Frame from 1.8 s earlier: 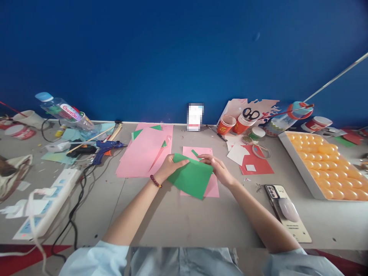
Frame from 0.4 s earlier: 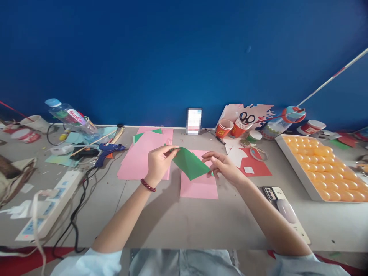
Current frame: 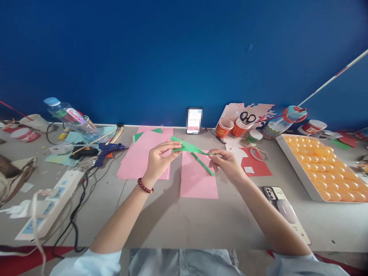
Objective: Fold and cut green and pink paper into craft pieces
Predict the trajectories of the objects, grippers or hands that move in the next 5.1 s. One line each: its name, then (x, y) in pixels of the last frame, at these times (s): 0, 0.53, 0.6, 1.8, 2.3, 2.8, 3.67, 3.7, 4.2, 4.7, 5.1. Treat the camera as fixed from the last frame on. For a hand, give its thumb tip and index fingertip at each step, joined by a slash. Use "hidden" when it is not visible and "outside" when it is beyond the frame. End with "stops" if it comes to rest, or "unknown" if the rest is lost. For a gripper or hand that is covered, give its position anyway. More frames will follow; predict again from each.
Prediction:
green paper sheet: (190, 147) (191, 164) (191, 165) (186, 172) (185, 174) stops
narrow green paper strip: (202, 164) hidden hidden (199, 156) (203, 149) stops
left hand: (181, 152)/(181, 148) (181, 174)/(180, 176) (182, 176)/(181, 179) (193, 179)/(198, 180) (197, 180)/(201, 181) (200, 185)/(200, 180) (193, 210)/(196, 194) (194, 212)/(196, 195) (195, 181)/(201, 176) (196, 182)/(198, 178) (195, 182)/(198, 179)
right hand: (209, 156)/(208, 157) (206, 170)/(206, 173) (205, 172)/(205, 174) (210, 169)/(206, 164) (205, 174)/(199, 169) (203, 175)/(195, 166) (203, 173)/(194, 166) (203, 173)/(194, 166) (201, 169)/(194, 166) (197, 162)/(198, 164) (198, 161)/(199, 165)

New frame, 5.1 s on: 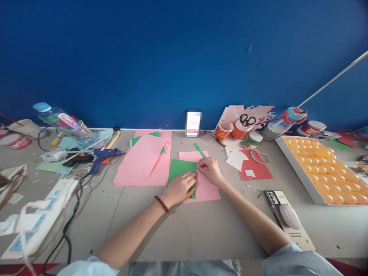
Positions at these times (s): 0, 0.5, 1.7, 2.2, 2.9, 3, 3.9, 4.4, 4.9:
left hand: (196, 187)/(198, 184) (196, 187)/(198, 184) (196, 186)/(201, 180) (196, 186)/(201, 182) (196, 187)/(198, 177) (196, 187)/(198, 178) (199, 185)/(198, 172) (195, 179)/(198, 171) (195, 181)/(199, 172)
right hand: (198, 165)/(200, 169) (199, 163)/(200, 166) (197, 166)/(199, 168) (197, 162)/(199, 165) (199, 166)/(199, 168) (198, 165)/(199, 167) (198, 167)/(198, 171) (198, 176)/(198, 179) (199, 184)/(200, 188)

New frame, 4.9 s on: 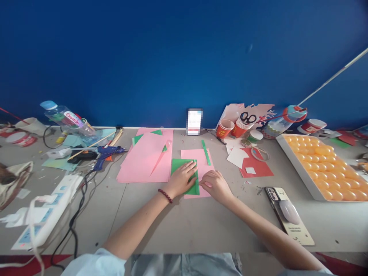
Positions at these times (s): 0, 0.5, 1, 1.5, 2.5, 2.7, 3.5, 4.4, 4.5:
left hand: (196, 178)/(199, 169) (195, 177)/(196, 161) (193, 174)/(197, 167) (195, 176)/(198, 167) (199, 184)/(196, 161) (199, 184)/(195, 160) (200, 184)/(197, 163) (196, 177)/(196, 165) (195, 178)/(195, 164)
right hand: (200, 181)/(201, 185) (198, 165)/(198, 168) (198, 172)/(198, 174) (201, 182)/(200, 186) (199, 163)/(199, 166) (198, 162)/(197, 164) (197, 158)/(196, 160) (197, 164)/(197, 167) (197, 165)/(196, 167)

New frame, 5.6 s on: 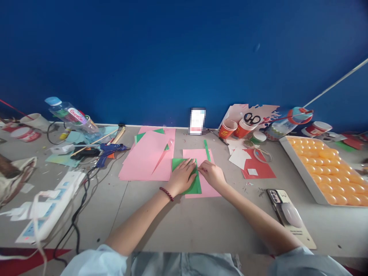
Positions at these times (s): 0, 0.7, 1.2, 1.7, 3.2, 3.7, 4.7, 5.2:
green paper sheet: (186, 176) (186, 176) (186, 176) (186, 177) (189, 178) (189, 177) (194, 188) (188, 185)
left hand: (196, 174)/(198, 164) (195, 174)/(198, 164) (198, 178)/(199, 164) (191, 172)/(197, 161) (191, 178)/(202, 166) (191, 176)/(200, 166) (195, 174)/(195, 161) (188, 172)/(187, 163)
right hand: (200, 168)/(200, 171) (201, 179)/(200, 182) (203, 192)/(202, 197) (207, 181)/(198, 179) (198, 194)/(197, 194) (197, 194)/(196, 193) (209, 177)/(205, 157) (202, 187)/(202, 163)

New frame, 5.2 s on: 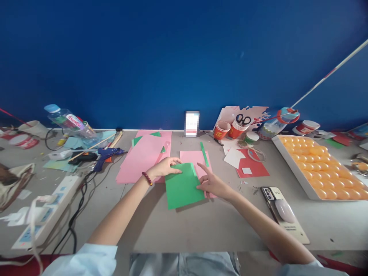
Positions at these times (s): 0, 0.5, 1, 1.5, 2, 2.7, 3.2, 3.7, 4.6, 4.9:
green paper sheet: (184, 186) (183, 181) (183, 181) (183, 181) (185, 186) (187, 188) (186, 191) stops
left hand: (184, 172)/(183, 164) (188, 168)/(191, 162) (189, 171)/(191, 162) (189, 171)/(191, 163) (190, 172)/(192, 163) (194, 175)/(187, 167) (190, 169)/(190, 168) (189, 168)/(188, 172) stops
right hand: (197, 187)/(198, 164) (198, 172)/(194, 167) (196, 169)/(188, 163) (196, 171)/(189, 164) (197, 164)/(193, 165) (195, 166)/(191, 165) (194, 166)/(191, 164) (191, 167)/(193, 169) stops

